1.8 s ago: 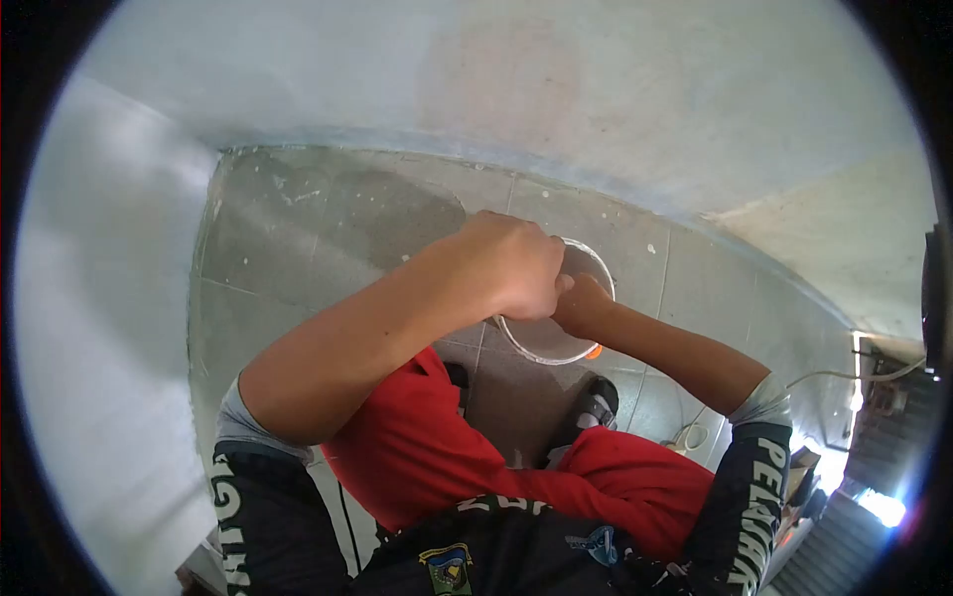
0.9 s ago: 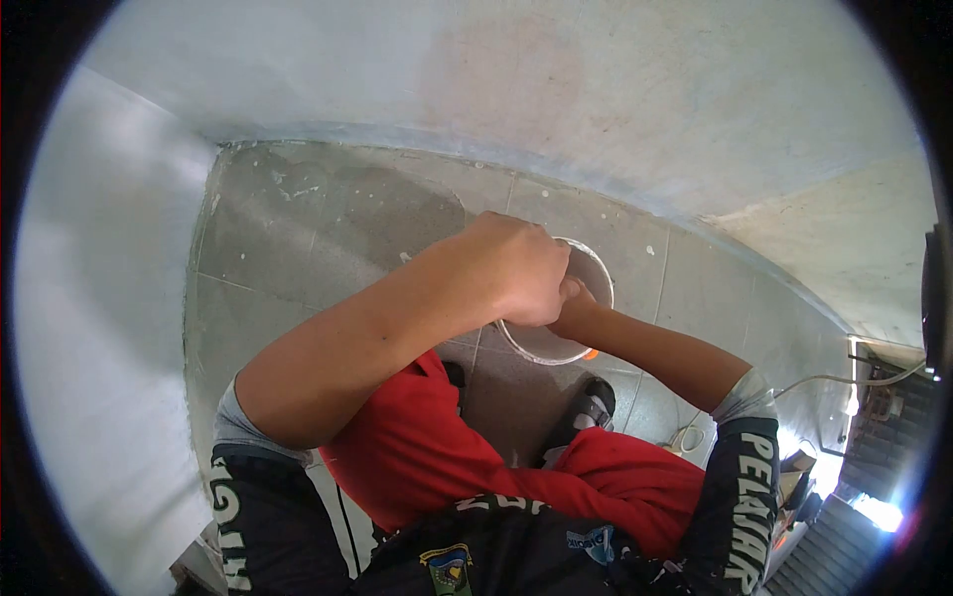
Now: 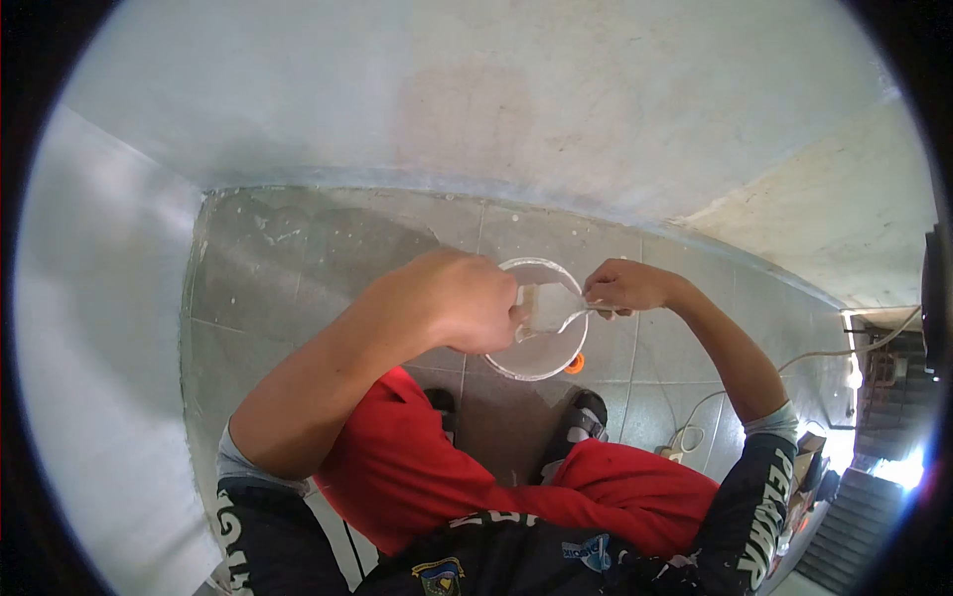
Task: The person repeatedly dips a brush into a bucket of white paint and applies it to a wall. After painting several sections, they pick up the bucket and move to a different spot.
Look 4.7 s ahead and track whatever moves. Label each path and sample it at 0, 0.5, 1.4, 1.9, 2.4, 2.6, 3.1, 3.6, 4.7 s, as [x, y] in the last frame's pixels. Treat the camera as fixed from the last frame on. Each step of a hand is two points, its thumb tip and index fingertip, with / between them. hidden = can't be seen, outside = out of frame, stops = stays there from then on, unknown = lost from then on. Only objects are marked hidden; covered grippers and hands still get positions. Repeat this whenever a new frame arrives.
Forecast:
white paint brush: [554, 307] [600, 305] hidden hidden hidden [850, 167] [821, 180] [794, 192] [806, 173]
left hand: [511, 313]/[474, 313] [518, 442]/[503, 429] [573, 415]/[560, 386] [583, 399]/[561, 372] [600, 403]/[569, 379] [593, 405]/[565, 383] [594, 396]/[564, 369] [594, 395]/[568, 368] [570, 386]/[541, 359]
right hand: [592, 295]/[600, 309] [636, 299]/[650, 321] unknown

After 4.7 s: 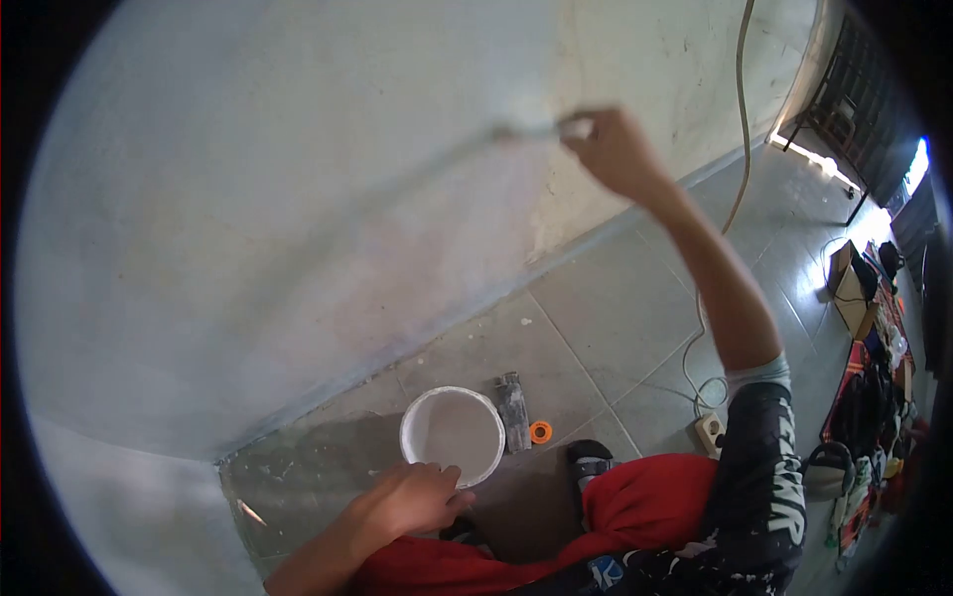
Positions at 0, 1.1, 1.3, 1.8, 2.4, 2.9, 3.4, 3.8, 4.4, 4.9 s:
white paint brush: [539, 131] [542, 123] [543, 121] [540, 263] [538, 233] [543, 266] [539, 261] [546, 295] [555, 264] [547, 289]
left hand: [471, 492]/[444, 483] [462, 481]/[436, 473] [460, 477]/[436, 470] [462, 473]/[440, 463] [428, 479]/[415, 465] [441, 473]/[430, 465] [431, 461]/[419, 454] stops
right hand: [567, 136]/[564, 122] [588, 92]/[587, 90] [557, 165]/[557, 144] [552, 271]/[549, 259] [548, 265]/[547, 246] [556, 281]/[554, 270] [549, 285]/[550, 268] [561, 313]/[559, 301] [570, 285]/[572, 277] [558, 298]/[559, 303]

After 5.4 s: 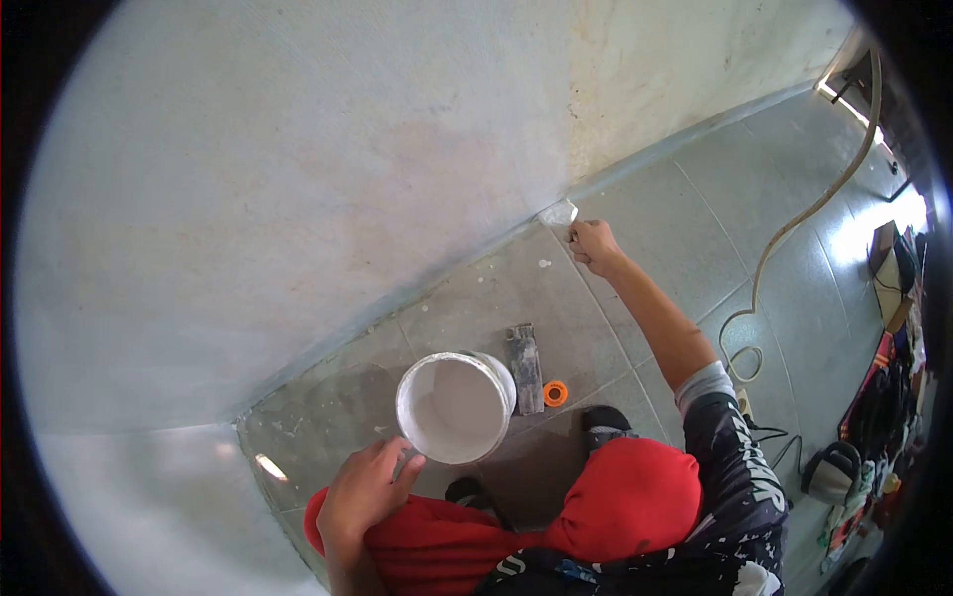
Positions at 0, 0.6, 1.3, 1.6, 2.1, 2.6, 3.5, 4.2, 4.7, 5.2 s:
white paint brush: [561, 218] [559, 213] [573, 178] [563, 235] [563, 221] [548, 184] [533, 220] [511, 246] [470, 196] [505, 270]
left hand: [417, 459]/[406, 448] [412, 460]/[401, 451] [411, 461]/[400, 452] [414, 467]/[401, 455] [411, 467]/[398, 456] [412, 470]/[399, 457] [408, 479]/[393, 469] [402, 478]/[389, 465] [400, 484]/[387, 468] [398, 489]/[384, 471]
right hand: [572, 225]/[573, 232] [573, 230]/[573, 238] [601, 208]/[597, 216] [576, 246]/[576, 253] [579, 237]/[580, 245] [563, 199]/[559, 208] [538, 227]/[538, 239] [523, 263]/[521, 277] [493, 221]/[485, 240] [512, 281]/[512, 293]

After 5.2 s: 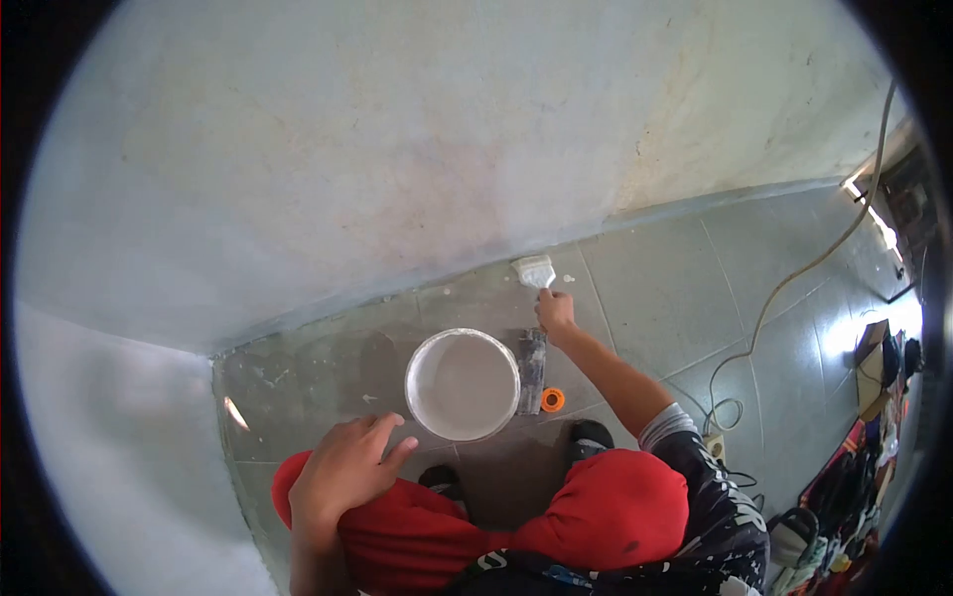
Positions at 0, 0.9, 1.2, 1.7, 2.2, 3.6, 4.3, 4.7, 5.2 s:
white paint brush: [536, 274] [525, 273] [547, 173] [662, 63] [676, 51] [450, 390] [440, 386] [468, 371] [475, 337]
left hand: [410, 443]/[396, 424] [397, 447]/[383, 426] [400, 450]/[386, 427] [413, 462]/[399, 434] [419, 454]/[406, 429] [366, 498]/[358, 467] [392, 493]/[378, 462] [421, 496]/[417, 483] [416, 416]/[420, 419]
right hand: [540, 285]/[537, 297] [533, 282]/[532, 293] [564, 203]/[561, 217] [687, 112]/[668, 118] [719, 101]/[700, 86] [477, 392]/[478, 389] [464, 383]/[471, 384] [493, 340]/[515, 347] [507, 310]/[531, 314]

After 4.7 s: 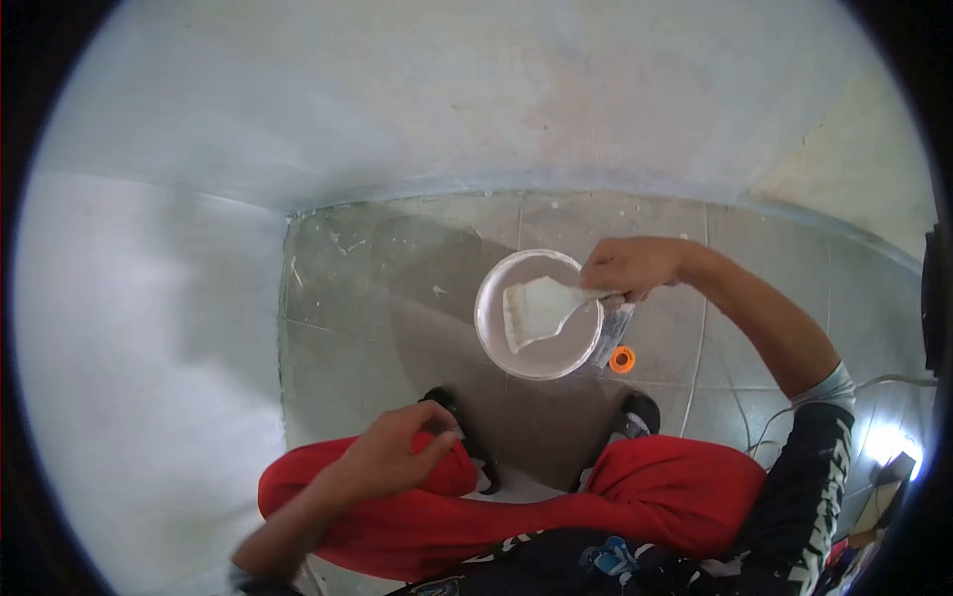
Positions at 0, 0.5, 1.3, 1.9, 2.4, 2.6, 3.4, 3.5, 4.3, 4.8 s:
white paint brush: [551, 307] [572, 273] [511, 169] hidden [521, 84] outside [218, 7] [254, 3] hidden [483, 49]
white paint bucket: [539, 314] [539, 314] [455, 350] stops
left hand: [450, 429]/[452, 411] [479, 331]/[483, 334] [404, 318]/[406, 320] [403, 335]/[403, 329] [384, 386]/[393, 378] [384, 382]/[394, 376] [375, 368]/[384, 369] [365, 368]/[377, 372] [359, 375]/[356, 367] [365, 377]/[363, 367]
right hand: [590, 283]/[611, 300] [618, 257]/[641, 272] [531, 219]/[527, 243] unknown

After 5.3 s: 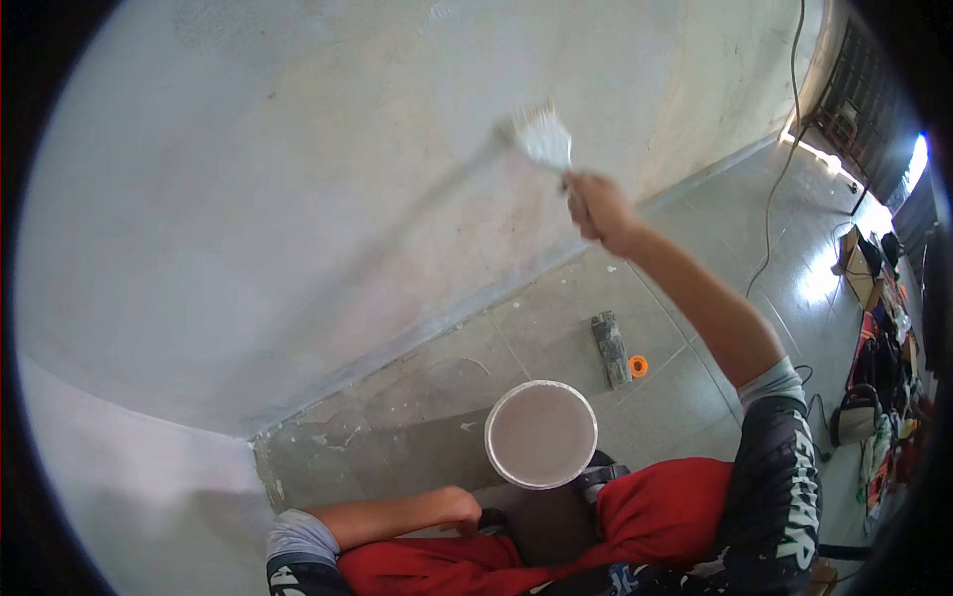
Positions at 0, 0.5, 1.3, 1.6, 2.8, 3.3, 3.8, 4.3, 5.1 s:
white paint brush: [546, 143] [577, 50] [533, 406] [537, 435] [531, 436] [553, 429] [552, 418] [555, 260] [532, 201]
left hand: [462, 535]/[450, 530] [468, 532]/[467, 530] [470, 540]/[470, 539] [472, 539]/[473, 536] [471, 536]/[471, 532] [477, 535]/[479, 532] [482, 538]/[484, 531] [483, 533]/[484, 527] [482, 530]/[480, 525]
right hand: [571, 172]/[565, 189] [598, 67]/[601, 96] [560, 378]/[569, 371] [557, 432]/[566, 430] [563, 430]/[554, 422] [597, 421]/[585, 402] [593, 414]/[594, 396] [580, 291]/[591, 294] [553, 225]/[555, 233]

